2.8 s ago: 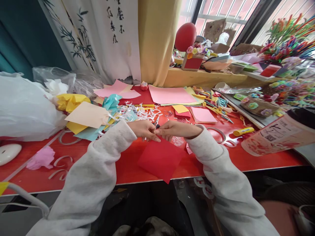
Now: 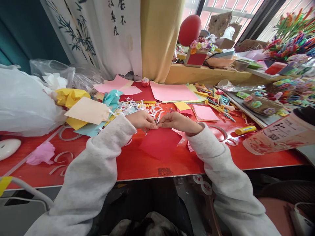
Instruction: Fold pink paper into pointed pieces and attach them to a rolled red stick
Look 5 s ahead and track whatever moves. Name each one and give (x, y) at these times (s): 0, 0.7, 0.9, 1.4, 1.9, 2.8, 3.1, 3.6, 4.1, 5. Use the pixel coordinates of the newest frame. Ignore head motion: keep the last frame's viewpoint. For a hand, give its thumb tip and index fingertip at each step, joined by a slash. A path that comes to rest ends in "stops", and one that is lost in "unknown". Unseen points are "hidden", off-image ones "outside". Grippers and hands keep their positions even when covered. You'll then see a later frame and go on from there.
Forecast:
red paper sheet (rolled into a stick): (160, 143) (160, 139) (157, 139) (158, 138) (157, 134) (157, 134) (158, 133) stops
left hand: (159, 129)/(156, 130) (159, 126)/(155, 129) (157, 125)/(154, 129) stops

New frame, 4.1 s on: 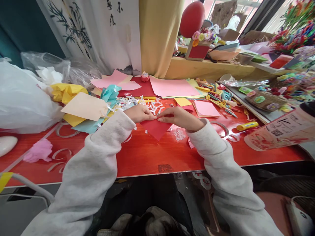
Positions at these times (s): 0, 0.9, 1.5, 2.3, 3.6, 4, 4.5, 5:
red paper sheet (rolled into a stick): (157, 128) (158, 127) (159, 127) (160, 126) (160, 123) (159, 122) (158, 121) (174, 94)
left hand: (157, 118)/(151, 123) (157, 119)/(150, 123) (158, 120)/(151, 125) (156, 123)/(154, 124) (158, 123)/(156, 125) (158, 121)/(155, 125) (157, 122)/(155, 125) (135, 96)/(137, 94)
right hand: (159, 120)/(157, 120) (159, 121)/(158, 121) (160, 120)/(161, 121) (161, 119)/(159, 122) (162, 121)/(160, 122) (160, 120)/(159, 121) (160, 121)/(157, 122) (177, 99)/(176, 98)

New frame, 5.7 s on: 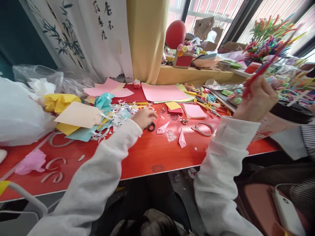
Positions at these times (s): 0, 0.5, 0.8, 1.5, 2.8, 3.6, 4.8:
red paper sheet (rolled into a stick): (263, 69) (262, 77) (193, 91) (169, 78) (155, 95) (154, 89) (154, 95)
thin white tape roll: (204, 129) (217, 128) (197, 116) (163, 111) (158, 114) (155, 112) hidden
left hand: (154, 119)/(157, 120) (209, 129)/(207, 129) (196, 119)/(195, 120) (163, 112)/(162, 111) (161, 116)/(160, 113) (158, 116)/(159, 112) (170, 121)/(175, 122)
right hand: (254, 78)/(247, 77) (251, 93)/(252, 86) (198, 97)/(194, 96) (174, 83)/(170, 85) (159, 97)/(156, 99) (160, 94)/(157, 96) (157, 96)/(156, 100)

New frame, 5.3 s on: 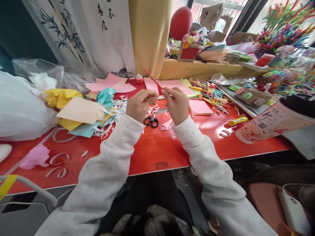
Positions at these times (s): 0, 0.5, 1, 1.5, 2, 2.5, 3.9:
red paper sheet (rolled into a stick): (157, 85) (151, 88) (151, 89) (155, 87) stops
left hand: (156, 98)/(158, 98) (151, 99)/(154, 97) (150, 98)/(154, 92) (136, 101)/(134, 99) (127, 108)/(128, 107) (124, 107)/(127, 107) (128, 106)/(124, 104)
right hand: (163, 90)/(160, 91) (158, 95)/(155, 95) (157, 95)/(155, 96) (161, 93)/(159, 94) stops

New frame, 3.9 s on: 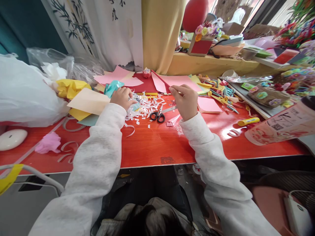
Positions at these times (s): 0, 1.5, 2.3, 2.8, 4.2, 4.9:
red paper sheet (rolled into a stick): (165, 83) (165, 84) (165, 85) (164, 86) (160, 90) (157, 99)
thin white tape roll: hidden hidden hidden hidden (140, 86) (143, 96)
left hand: (135, 99)/(131, 97) (134, 99)/(136, 99) (135, 102)/(136, 99) (139, 97)/(141, 98) (146, 82)/(145, 84) (157, 95)/(156, 97)
right hand: (171, 87)/(168, 90) (171, 88)/(167, 90) (170, 89)/(167, 91) (169, 90)/(166, 92) (165, 93)/(162, 96) (157, 101)/(156, 100)

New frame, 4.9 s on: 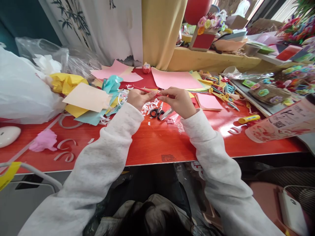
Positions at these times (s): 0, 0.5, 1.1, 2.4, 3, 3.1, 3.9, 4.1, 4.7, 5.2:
red paper sheet (rolled into a stick): (157, 94) (161, 83) (167, 76) hidden (167, 76) (167, 76) (161, 83) (161, 83) (159, 85) (159, 85)
thin white tape roll: (143, 92) (160, 99) (167, 102) hidden hidden hidden hidden hidden hidden hidden
left hand: (158, 90)/(156, 93) (168, 97)/(164, 104) (171, 103)/(175, 102) (171, 87)/(172, 89) (164, 86)/(165, 85) (164, 87)/(166, 83) (162, 89)/(154, 87) (161, 91)/(154, 88) (162, 91)/(155, 88) (163, 92)/(156, 89)
right hand: (158, 98)/(157, 96) (165, 87)/(164, 91) (172, 82)/(170, 86) unknown

